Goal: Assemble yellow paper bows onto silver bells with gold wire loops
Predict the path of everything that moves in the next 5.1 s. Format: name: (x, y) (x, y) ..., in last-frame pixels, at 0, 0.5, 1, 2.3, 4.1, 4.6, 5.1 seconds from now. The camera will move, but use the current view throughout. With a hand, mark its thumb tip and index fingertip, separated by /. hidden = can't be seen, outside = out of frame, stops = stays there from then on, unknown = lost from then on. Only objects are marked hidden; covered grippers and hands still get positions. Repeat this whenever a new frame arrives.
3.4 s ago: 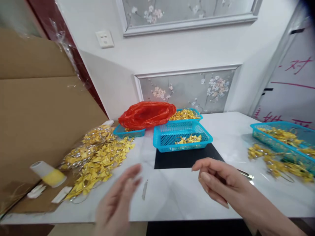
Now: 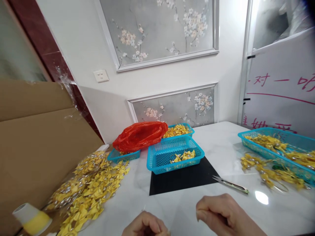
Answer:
right hand: (196, 211)/(204, 229) (217, 191)/(223, 207) (268, 163)/(264, 164) (228, 173)/(219, 172) (198, 198)/(209, 224) (209, 214)/(213, 227) (199, 220)/outside

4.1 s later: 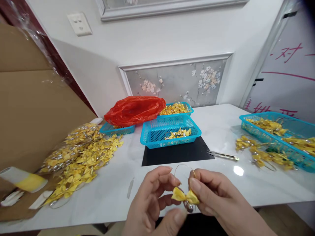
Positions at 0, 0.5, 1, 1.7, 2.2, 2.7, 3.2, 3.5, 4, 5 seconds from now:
yellow bow with silver bell and gold loop: (186, 196) (184, 194) (182, 192) (163, 183) (159, 183) (165, 181) (171, 187) (174, 188) (175, 186) (177, 190)
right hand: (188, 176)/(195, 199) (196, 191)/(198, 202) (185, 195)/(179, 208) (190, 188)/(183, 197) (184, 183)/(175, 194) (187, 184)/(175, 191) (193, 187)/(179, 194) (186, 187)/(178, 196) (184, 190)/(174, 197) (186, 189)/(174, 197)

